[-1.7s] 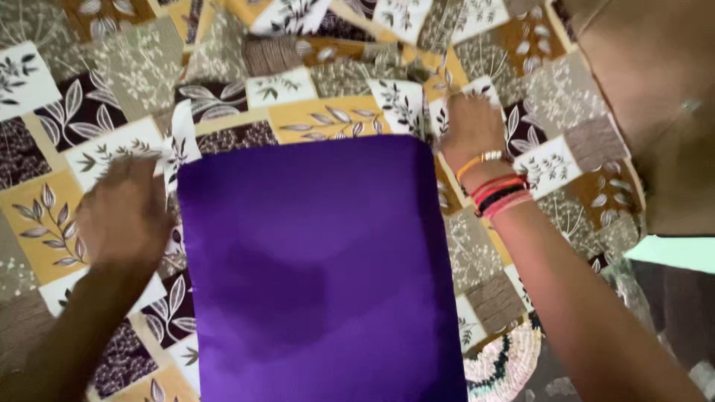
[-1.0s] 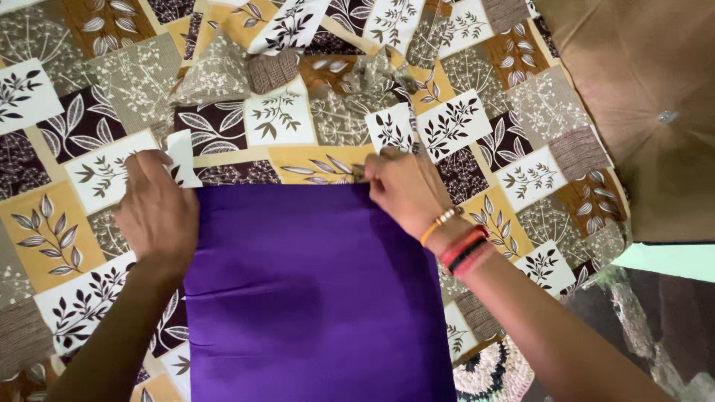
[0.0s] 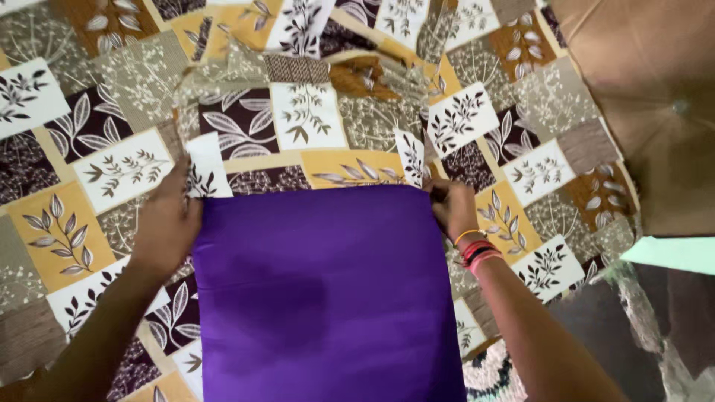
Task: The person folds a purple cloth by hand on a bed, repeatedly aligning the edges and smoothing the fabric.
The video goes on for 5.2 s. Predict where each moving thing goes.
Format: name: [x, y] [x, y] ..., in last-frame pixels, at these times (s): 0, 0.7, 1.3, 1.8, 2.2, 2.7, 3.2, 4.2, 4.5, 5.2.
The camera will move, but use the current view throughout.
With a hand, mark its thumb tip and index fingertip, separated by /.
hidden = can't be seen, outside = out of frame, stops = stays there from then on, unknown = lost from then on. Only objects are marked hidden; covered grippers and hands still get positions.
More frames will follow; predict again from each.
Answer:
purple pillow: [326, 301] [324, 298] [322, 304] [322, 307] [315, 299] [322, 307] [329, 303] [326, 317] [326, 300] [305, 222]
leaf-patterned patchwork pillowcase: [307, 98] [307, 90] [306, 99] [303, 106] [294, 93] [303, 104] [302, 93] [300, 98] [306, 82] outside
left hand: [198, 201]/[183, 155] [174, 165]/[168, 182] [203, 255]/[209, 263] [201, 263]/[206, 259] [194, 259]/[201, 258] [176, 269]/[161, 260] [288, 203]/[277, 169] [177, 227]/[162, 202] [189, 211]/[177, 205] [172, 155]/[165, 162]
right hand: [431, 198]/[424, 187] [423, 152]/[437, 164] [428, 213]/[418, 207] [432, 246]/[425, 226] [425, 224]/[422, 214] [456, 253]/[460, 242] [341, 186]/[338, 175] [432, 201]/[427, 177] [437, 201]/[423, 183] [403, 133]/[394, 142]

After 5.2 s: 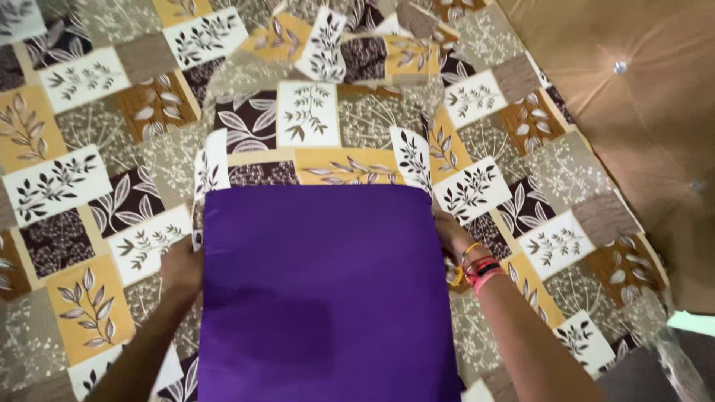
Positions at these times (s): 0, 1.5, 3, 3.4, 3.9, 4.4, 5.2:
purple pillow: [326, 304] [335, 367] [343, 357] [346, 358] [350, 356] [331, 375] [322, 370]
leaf-patterned patchwork pillowcase: [318, 95] [327, 154] [330, 135] [335, 139] [336, 121] [340, 143] [334, 153]
left hand: [209, 242]/[202, 246] [288, 240]/[296, 219] [223, 256]/[231, 256] [230, 274]/[228, 282] [396, 280]/[384, 223] [401, 272]/[398, 224] [249, 228]/[251, 201]
right hand: [421, 219]/[412, 226] [345, 272]/[336, 254] [447, 230]/[444, 237] [443, 241]/[444, 235] [457, 246]/[450, 247] [460, 275]/[469, 275] [376, 272]/[378, 256]

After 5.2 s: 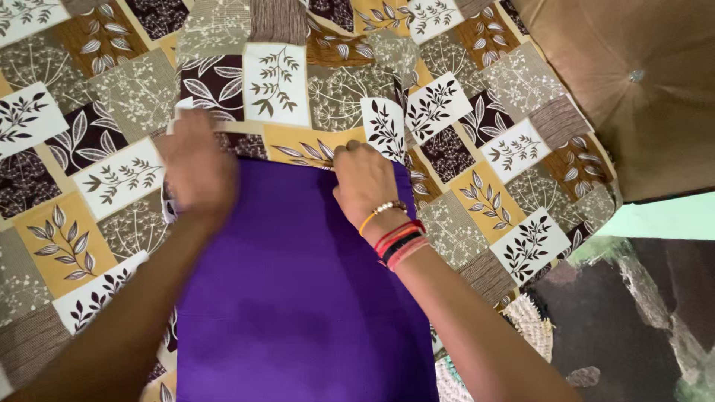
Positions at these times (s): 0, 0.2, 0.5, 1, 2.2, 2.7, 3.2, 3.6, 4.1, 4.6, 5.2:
purple pillow: [302, 285] [303, 290] [312, 290] [324, 290] [325, 279] [331, 285] [326, 276] [327, 279] [333, 271] [322, 284] [315, 268]
leaf-patterned patchwork pillowcase: [290, 61] [288, 67] [291, 73] [292, 73] [285, 71] [290, 76] [288, 75] [292, 81] [297, 78] [291, 76] [289, 67]
left hand: [210, 152]/[208, 122] [172, 179]/[156, 161] [187, 191]/[171, 170] [194, 210]/[188, 208] [198, 202]/[180, 151] [267, 168]/[265, 128] [261, 171]/[264, 131] [261, 175]/[280, 134] [223, 169]/[220, 163] [190, 195]/[188, 186] [397, 167]/[387, 122]
right hand: [346, 185]/[346, 169] [346, 185]/[347, 171] [293, 187]/[286, 156] [194, 263]/[208, 189] [215, 241]/[237, 178] [287, 174]/[283, 164] [309, 163]/[297, 145] [337, 164]/[327, 151] [395, 141]/[399, 134] [396, 156]/[399, 142] [420, 149]/[415, 139]

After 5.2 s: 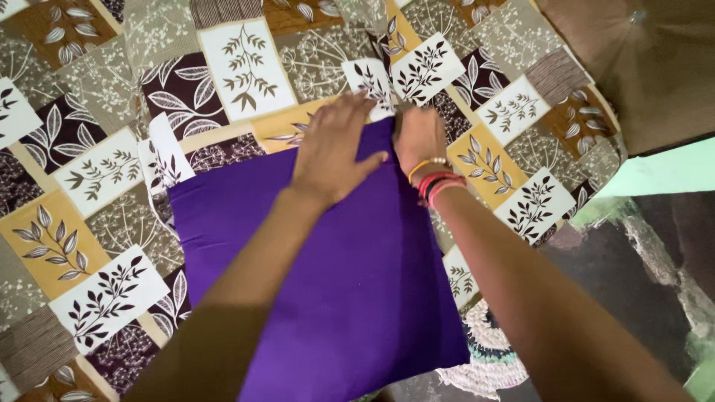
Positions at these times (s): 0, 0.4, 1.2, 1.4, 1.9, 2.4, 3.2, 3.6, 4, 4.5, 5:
purple pillow: [313, 262] [312, 262] [308, 275] [308, 274] [304, 271] [316, 278] [325, 278] [341, 257] [337, 262] [337, 262] [301, 222]
leaf-patterned patchwork pillowcase: [257, 56] [257, 48] [249, 61] [250, 60] [255, 50] [264, 52] [265, 61] [275, 64] [256, 69] [271, 48] [239, 59]
left hand: [384, 151]/[368, 104] [381, 155]/[373, 112] [375, 158]/[367, 119] [374, 158]/[367, 118] [372, 163]/[367, 120] [369, 156]/[372, 110] [164, 189]/[143, 165] [193, 215]/[194, 217] [147, 201]/[128, 178] [173, 85]/[155, 65] [109, 40]/[128, 52]
right hand: [407, 127]/[402, 117] [398, 122]/[397, 125] [383, 138]/[382, 140] [380, 142]/[379, 142] [401, 146]/[394, 142] [415, 167]/[417, 167] [322, 184]/[312, 172] [262, 217]/[265, 163] [260, 142]/[275, 75] [357, 38]/[390, 36] outside/[354, 28]

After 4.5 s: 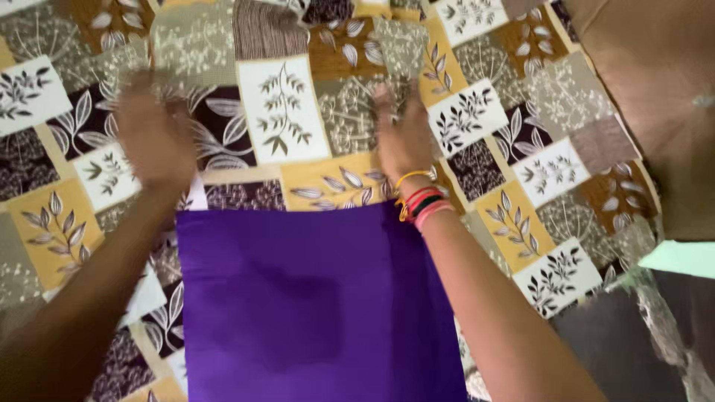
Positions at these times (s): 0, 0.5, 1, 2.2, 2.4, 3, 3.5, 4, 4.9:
purple pillow: [318, 324] [284, 265] [303, 245] [287, 255] [299, 253] [300, 256] [301, 258] [301, 255] [283, 248]
leaf-patterned patchwork pillowcase: [288, 80] [256, 72] [277, 72] [287, 65] [285, 71] [275, 59] stops
left hand: [175, 103]/[159, 78] [120, 29]/[140, 41] [144, 7]/[131, 8] [244, 71]/[218, 33] [242, 58]/[214, 25] [278, 99]/[260, 61] [237, 103]/[197, 67] [242, 112]/[203, 70] [227, 59]/[200, 33]
right hand: [383, 89]/[421, 84] [382, 25]/[385, 59] [391, 28]/[407, 38] [276, 35]/[339, 4] [372, 61]/[417, 80] [323, 63]/[357, 37] [372, 85]/[413, 82] [329, 71]/[370, 48] [302, 54]/[338, 22]

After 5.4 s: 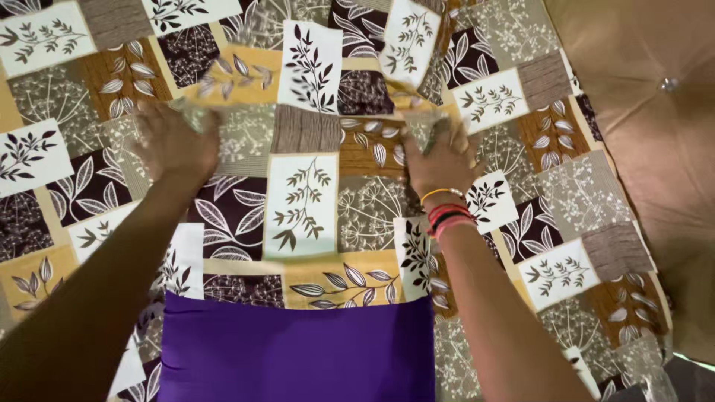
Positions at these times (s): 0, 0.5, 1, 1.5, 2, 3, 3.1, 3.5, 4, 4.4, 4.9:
purple pillow: [297, 362] [319, 375] [314, 395] outside outside [310, 377] [317, 377] [324, 400] [335, 356] [329, 377] [325, 366]
leaf-patterned patchwork pillowcase: [307, 156] [307, 169] [307, 171] [312, 178] [301, 182] [280, 196] [281, 199] [309, 158] [305, 153] [303, 154] [293, 199]
left hand: [214, 104]/[152, 91] [213, 229]/[190, 195] [215, 229]/[190, 194] [266, 276]/[239, 235] [229, 294]/[158, 290] [200, 249]/[141, 227] [214, 251]/[159, 223] [191, 243]/[174, 234] [203, 292]/[194, 301] [189, 286]/[167, 258] [253, 262]/[220, 218]
right hand: [405, 132]/[446, 114] [445, 233]/[481, 216] [394, 238]/[443, 224] [370, 253]/[418, 222] [390, 269]/[447, 255] [235, 243]/[222, 235] [213, 247]/[198, 243] [204, 303]/[194, 289] [196, 325]/[205, 265] [212, 310]/[196, 289] [319, 256]/[299, 239]

